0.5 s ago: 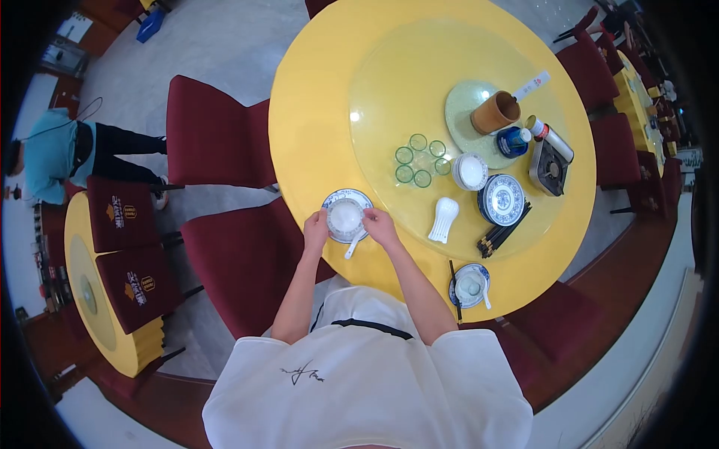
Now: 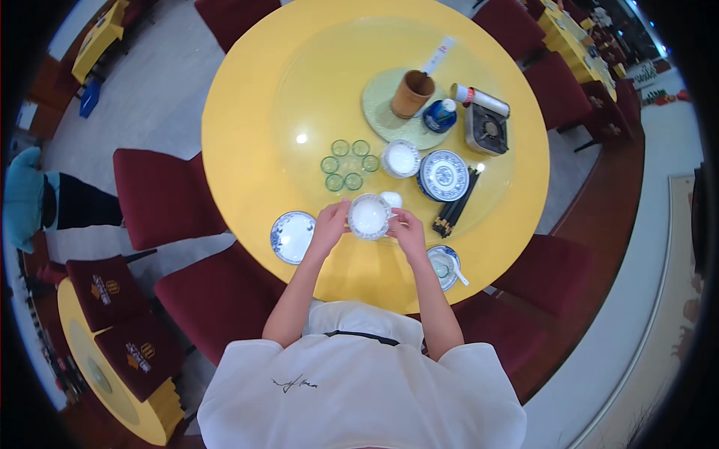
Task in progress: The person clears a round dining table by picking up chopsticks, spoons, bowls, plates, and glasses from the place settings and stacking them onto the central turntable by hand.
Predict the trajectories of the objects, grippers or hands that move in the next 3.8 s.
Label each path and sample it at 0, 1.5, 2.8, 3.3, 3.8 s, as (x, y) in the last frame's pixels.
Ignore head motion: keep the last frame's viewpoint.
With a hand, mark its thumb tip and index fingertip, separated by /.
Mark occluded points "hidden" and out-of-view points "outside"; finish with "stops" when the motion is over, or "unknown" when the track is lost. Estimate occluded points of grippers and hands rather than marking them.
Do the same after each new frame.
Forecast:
small white bowl: (370, 217) (406, 156) (398, 159) stops
white ceramic spoon: hidden hidden (306, 253) (359, 250) (374, 212)
left hand: (345, 199)/(356, 207) (395, 151)/(393, 143) (309, 272)/(315, 273) (350, 271)/(356, 271) (372, 238)/(369, 232)
right hand: (390, 220)/(390, 211) (414, 170)/(420, 163) (332, 267)/(334, 259) (373, 234)/(369, 227) (378, 204)/(379, 200)

